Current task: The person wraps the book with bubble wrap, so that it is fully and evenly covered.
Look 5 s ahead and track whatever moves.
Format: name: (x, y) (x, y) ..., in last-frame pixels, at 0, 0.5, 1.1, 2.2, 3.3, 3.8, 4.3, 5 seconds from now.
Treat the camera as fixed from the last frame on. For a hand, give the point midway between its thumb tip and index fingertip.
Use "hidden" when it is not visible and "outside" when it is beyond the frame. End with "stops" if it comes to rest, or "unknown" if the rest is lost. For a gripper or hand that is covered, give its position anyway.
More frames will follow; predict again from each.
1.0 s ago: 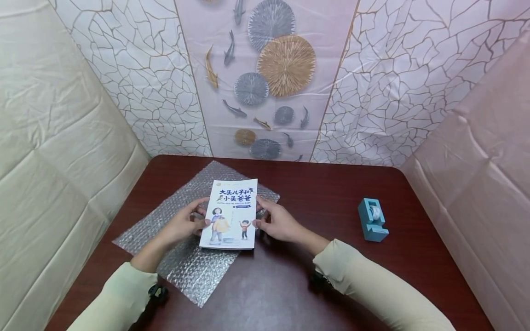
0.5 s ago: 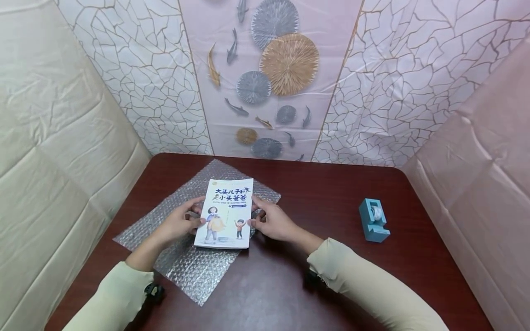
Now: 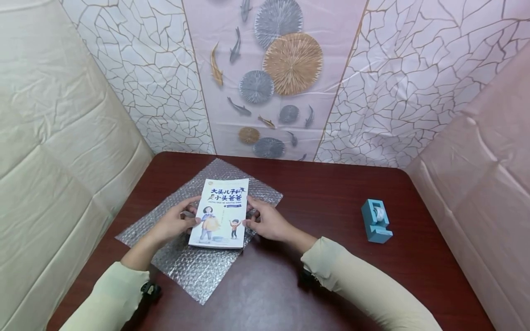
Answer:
left hand: (207, 208) (201, 209) (198, 209) (198, 213) (197, 216) (197, 217) (198, 217) (202, 198)
right hand: (250, 207) (244, 207) (241, 207) (236, 212) (236, 214) (234, 218) stops

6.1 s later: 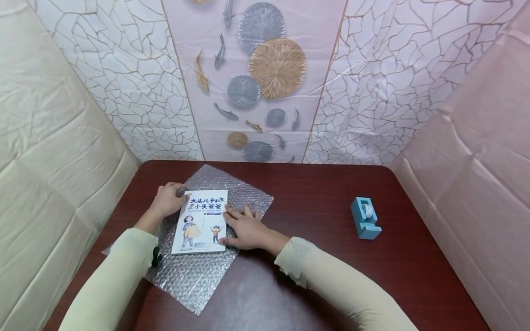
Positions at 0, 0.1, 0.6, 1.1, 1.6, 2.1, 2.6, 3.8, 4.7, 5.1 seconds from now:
left hand: (193, 190) (193, 189) (193, 185) (192, 182) (194, 181) (200, 181) (201, 189) (200, 207) (203, 209) (204, 211)

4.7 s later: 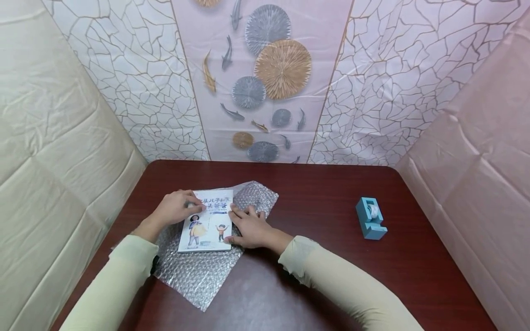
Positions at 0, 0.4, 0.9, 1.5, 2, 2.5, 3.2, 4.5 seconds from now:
left hand: (209, 208) (210, 209) (210, 210) (210, 210) (211, 210) (212, 211) (213, 228) (215, 287)

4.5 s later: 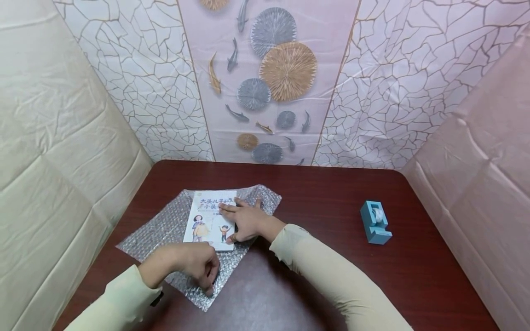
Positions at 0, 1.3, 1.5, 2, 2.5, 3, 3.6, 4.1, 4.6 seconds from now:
clear bubble wrap sheet: (190, 238) (190, 238) (193, 243) (194, 241) (198, 233) (201, 224) (209, 229) (203, 234) (202, 230)
left hand: (217, 287) (211, 299) (211, 301) (208, 295) (208, 286) (210, 267) (209, 235) (210, 221) (214, 215)

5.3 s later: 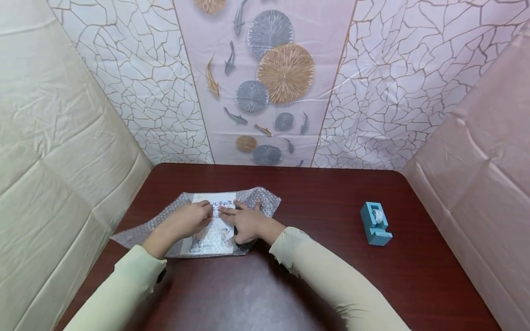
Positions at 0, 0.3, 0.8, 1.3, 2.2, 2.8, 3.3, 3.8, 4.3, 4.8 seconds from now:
left hand: (217, 218) (217, 219) (217, 220) (218, 219) (221, 217) (218, 214) (219, 214) (206, 215) (181, 216) (159, 220)

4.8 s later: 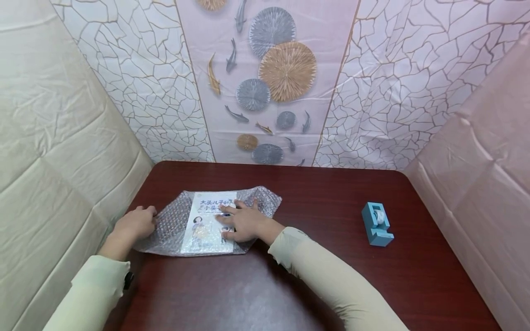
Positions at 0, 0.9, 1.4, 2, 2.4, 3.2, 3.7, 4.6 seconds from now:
clear bubble wrap sheet: (200, 224) (203, 223) (208, 222) (215, 221) (215, 221) (216, 222) (220, 220) (220, 219)
left hand: (160, 218) (155, 216) (173, 210) (197, 210) (200, 207) (215, 206) (226, 219) (232, 225)

